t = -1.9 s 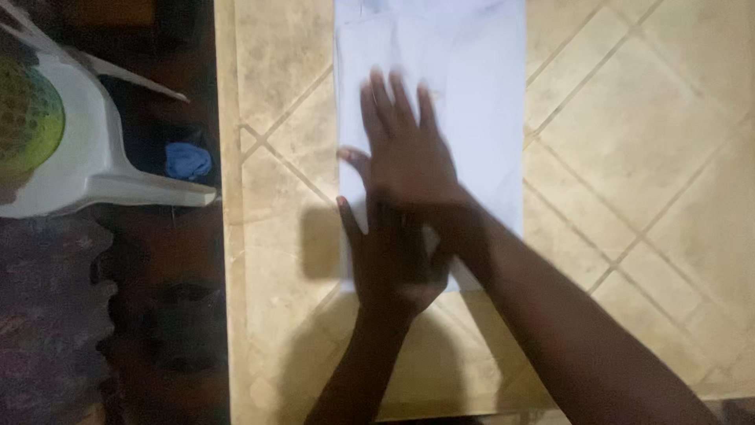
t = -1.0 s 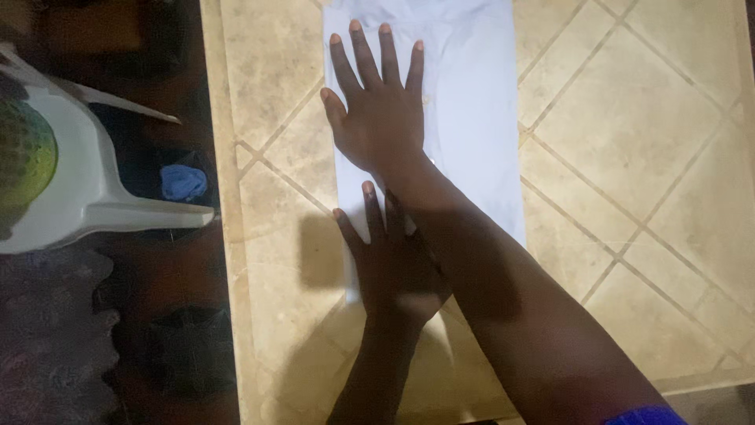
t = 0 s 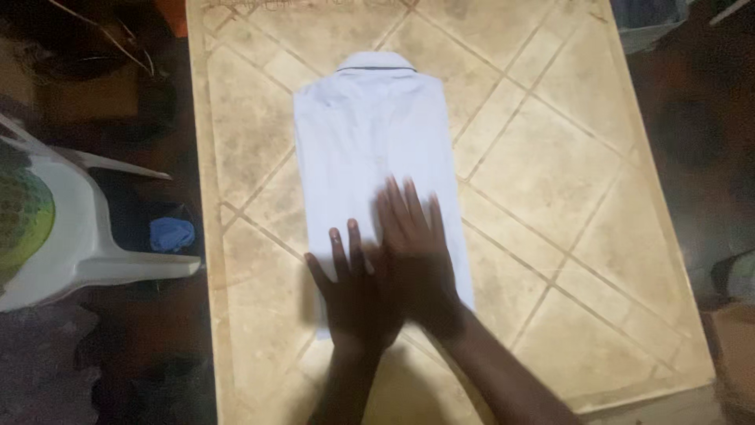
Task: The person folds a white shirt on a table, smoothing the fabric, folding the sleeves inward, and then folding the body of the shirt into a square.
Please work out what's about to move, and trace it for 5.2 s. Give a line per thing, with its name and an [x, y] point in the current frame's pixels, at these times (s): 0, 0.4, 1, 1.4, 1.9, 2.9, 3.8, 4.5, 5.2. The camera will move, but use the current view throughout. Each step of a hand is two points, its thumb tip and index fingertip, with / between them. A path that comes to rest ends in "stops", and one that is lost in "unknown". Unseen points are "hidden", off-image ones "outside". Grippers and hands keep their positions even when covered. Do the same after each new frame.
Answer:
white collared shirt: [380, 195] [386, 193] [398, 174] [399, 164] [396, 160] [405, 164] [381, 185] [405, 317] [416, 262]
left hand: [401, 273]/[378, 229] [405, 269]/[392, 224] [476, 197]/[458, 148] [474, 134]/[467, 88] [468, 92]/[454, 52] [445, 141]/[418, 93] [336, 309]/[309, 320] outside [328, 226]/[325, 225]
right hand: [365, 242]/[380, 194] [449, 247]/[484, 212] [401, 276]/[417, 215] [400, 264]/[413, 217] [400, 261]/[414, 211] [406, 249]/[419, 200] [460, 300]/[479, 306] outside/[515, 424] [470, 204]/[472, 206]

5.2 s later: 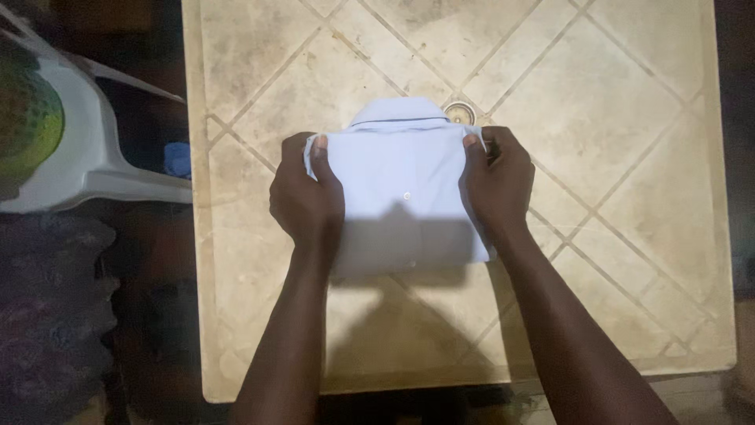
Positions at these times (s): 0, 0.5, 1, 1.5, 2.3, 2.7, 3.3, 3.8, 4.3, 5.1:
left hand: [316, 141]/[314, 141] [342, 170]/[318, 148] [395, 204]/[380, 158] [393, 200]/[377, 156] [388, 202]/[362, 156] [377, 192]/[302, 143] [409, 203]/[368, 146] [390, 197]/[368, 147] [393, 198]/[369, 147] [374, 191]/[358, 147]
right hand: [470, 139]/[473, 142] [477, 153]/[490, 138] [422, 184]/[462, 134] [419, 175]/[459, 122] [397, 205]/[417, 158] [389, 206]/[418, 153] [458, 184]/[484, 142] [433, 174]/[467, 122] [407, 213]/[438, 157] [380, 184]/[390, 142]

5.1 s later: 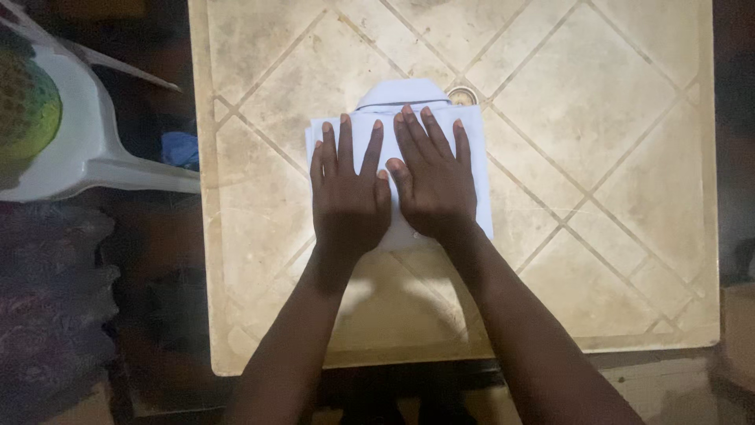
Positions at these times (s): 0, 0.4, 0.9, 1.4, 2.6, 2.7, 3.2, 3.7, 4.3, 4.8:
white collared shirt: [400, 170] [402, 174] [398, 167] [401, 164] [552, 131] [639, 118] [481, 130] stops
left hand: [385, 171]/[369, 125] [352, 154]/[299, 114] [377, 189]/[335, 136] [377, 184]/[330, 133] [363, 169]/[326, 117] [365, 172]/[333, 121] [367, 172]/[339, 125] [385, 178]/[346, 131] [490, 165]/[463, 112] [479, 164]/[479, 112]
right hand: [391, 164]/[400, 120] [395, 164]/[402, 118] [394, 158]/[404, 109] [425, 160]/[450, 100] [607, 125]/[627, 123] [667, 111]/[696, 104] [328, 240]/[339, 191] [513, 177]/[554, 137] [506, 192]/[548, 144] [482, 175]/[531, 111]

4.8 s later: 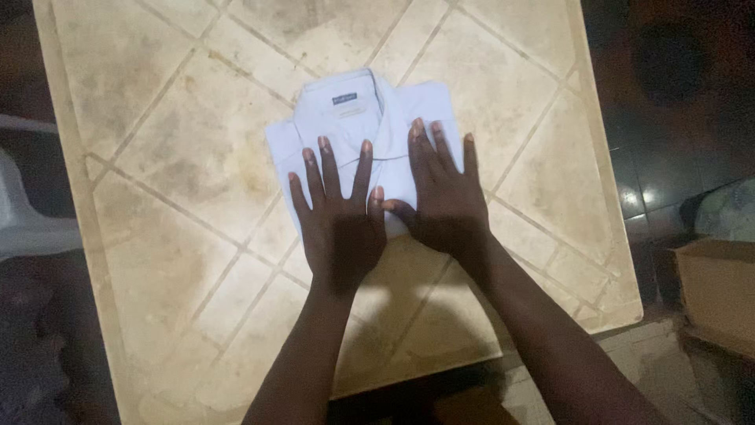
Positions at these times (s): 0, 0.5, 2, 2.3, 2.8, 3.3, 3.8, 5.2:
white collared shirt: [368, 159] [367, 158] [374, 161] [371, 167] [359, 169] [359, 165] [351, 158] [373, 197]
left hand: [378, 192]/[363, 143] [378, 191]/[363, 146] [379, 108]/[372, 109] [374, 107]/[374, 104] [285, 150]/[276, 137] [293, 176]/[253, 139] [284, 168]/[248, 139] [318, 221]/[310, 208]
right hand: [389, 199]/[421, 130] [383, 161]/[412, 96] [376, 176]/[414, 97] [373, 177]/[415, 99] [381, 173]/[423, 87] [363, 140]/[358, 97] [299, 158]/[293, 111] [434, 203]/[433, 185]

